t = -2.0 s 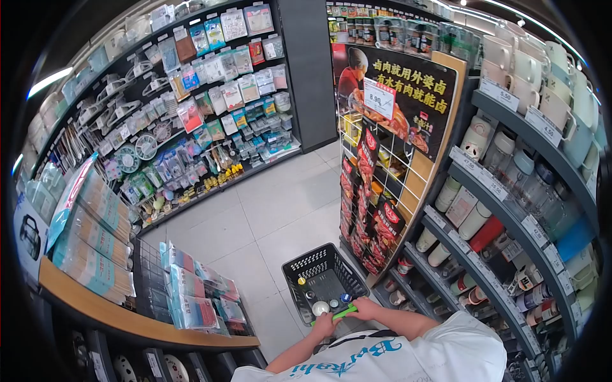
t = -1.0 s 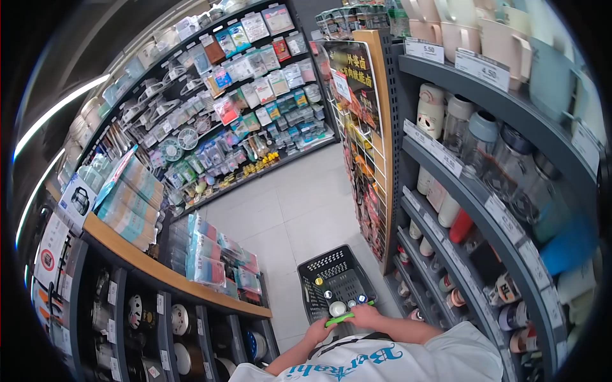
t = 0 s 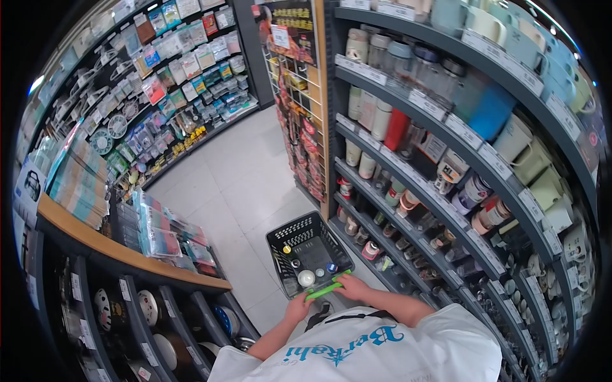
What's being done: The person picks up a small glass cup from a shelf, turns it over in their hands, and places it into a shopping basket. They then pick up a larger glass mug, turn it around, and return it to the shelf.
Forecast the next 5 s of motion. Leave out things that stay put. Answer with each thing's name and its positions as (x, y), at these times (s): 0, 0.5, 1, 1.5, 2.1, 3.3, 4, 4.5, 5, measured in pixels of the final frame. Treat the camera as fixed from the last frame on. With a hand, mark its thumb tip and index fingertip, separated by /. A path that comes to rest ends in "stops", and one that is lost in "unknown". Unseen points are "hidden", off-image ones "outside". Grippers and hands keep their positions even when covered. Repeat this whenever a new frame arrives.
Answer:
black shopping basket with green handle: (309, 254) (326, 267) (343, 284) (351, 295) (364, 302) (374, 313) stops
left hand: (314, 300)/(309, 295) (324, 312)/(318, 309) (348, 327)/(341, 325) (361, 335)/(352, 330) (392, 319)/(388, 305) unknown
right hand: (334, 290)/(336, 280) (349, 297)/(345, 291) (370, 305)/(366, 301) (377, 312)/(373, 307) (416, 335)/(417, 328) (475, 346)/(475, 341) unknown

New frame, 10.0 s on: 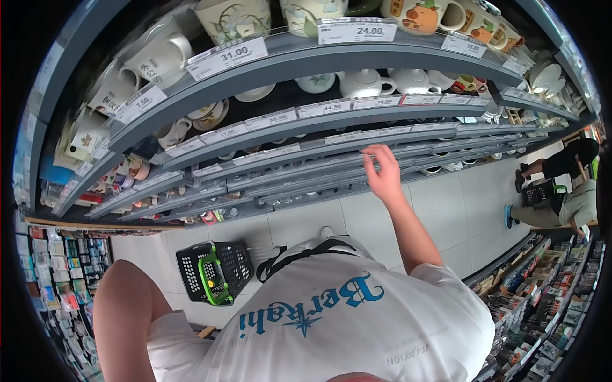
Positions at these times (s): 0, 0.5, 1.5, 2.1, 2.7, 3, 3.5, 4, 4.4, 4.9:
small clear glass cup: hidden hidden hidden (409, 130) (323, 194) (291, 218) (261, 235) (217, 251) (167, 263) (141, 265)

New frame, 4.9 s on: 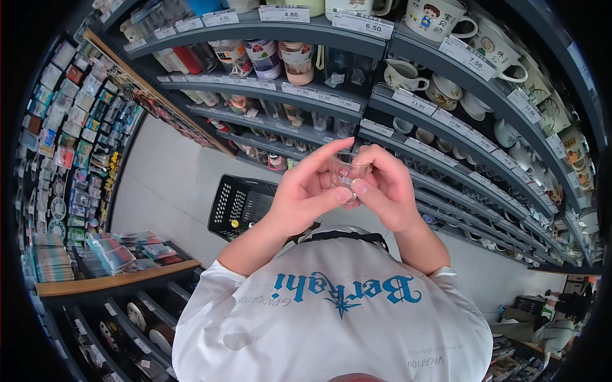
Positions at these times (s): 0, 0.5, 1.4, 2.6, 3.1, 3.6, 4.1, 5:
small clear glass cup: (349, 176) (349, 182) (370, 208) (375, 200) (374, 196) (374, 192) (374, 191) (376, 187)
left hand: (347, 193)/(349, 140) (352, 207)/(352, 150) (368, 234)/(372, 184) (373, 226)/(382, 171) (375, 222)/(380, 166) (376, 218)/(378, 165) (375, 218)/(379, 164) (373, 205)/(379, 152)
right hand: (354, 185)/(356, 177) (355, 195)/(365, 185) (374, 221)/(385, 209) (382, 212)/(389, 204) (381, 209)/(389, 198) (379, 205)/(388, 196) (380, 203)/(390, 196) (385, 206)/(383, 177)

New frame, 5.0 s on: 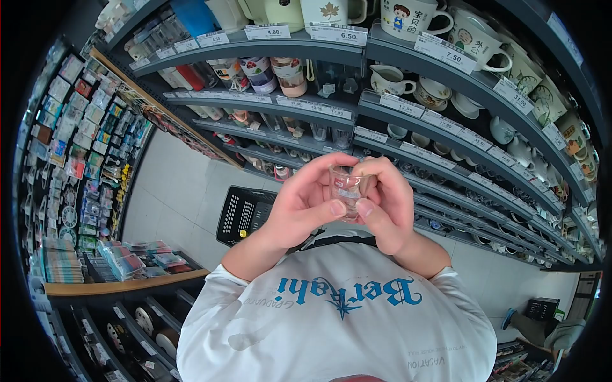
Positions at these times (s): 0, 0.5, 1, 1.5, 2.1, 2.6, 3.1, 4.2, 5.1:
small clear glass cup: (348, 189) (354, 193) (361, 191) (360, 192) (353, 186) (343, 189) (332, 199) (276, 211) (215, 213)
left hand: (344, 207)/(351, 156) (355, 220)/(357, 156) (364, 221)/(363, 159) (361, 217)/(362, 162) (359, 214)/(356, 150) (345, 217)/(345, 152) (337, 228)/(337, 166) (280, 238)/(277, 181) (207, 233)/(215, 186)
right hand: (358, 208)/(355, 179) (362, 206)/(361, 187) (362, 210)/(368, 190) (360, 206)/(369, 189) (355, 202)/(361, 187) (350, 202)/(353, 191) (340, 207)/(347, 200) (283, 221)/(294, 214) (220, 220)/(228, 212)

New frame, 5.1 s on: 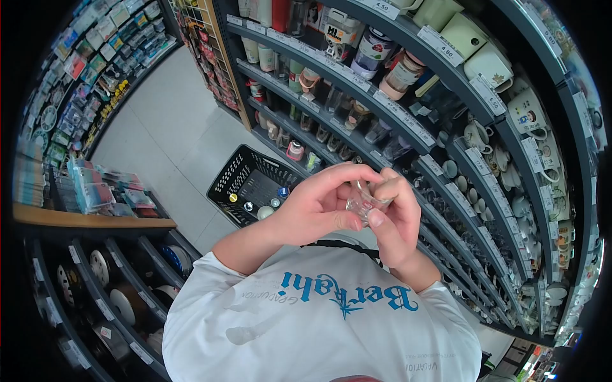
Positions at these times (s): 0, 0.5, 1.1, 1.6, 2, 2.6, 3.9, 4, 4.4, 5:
small clear glass cup: (365, 203) (349, 205) (356, 201) (424, 211) (459, 226) (498, 256) (503, 254) (503, 255) (503, 254) (502, 259)
left hand: (359, 229)/(375, 172) (338, 235)/(358, 178) (352, 225)/(367, 178) (426, 226)/(432, 189) (458, 243)/(467, 211) (500, 264)/(499, 243) (508, 247)/(503, 234) (509, 248)/(504, 234) (508, 255)/(503, 233) (506, 259)/(507, 242)
right hand: (367, 214)/(378, 208) (350, 217)/(362, 211) (352, 217)/(364, 203) (412, 230)/(430, 206) (445, 244)/(474, 220) (486, 267)/(508, 249) (488, 268)/(517, 245) (489, 266)/(517, 243) (493, 266)/(515, 242) (489, 275)/(511, 243)

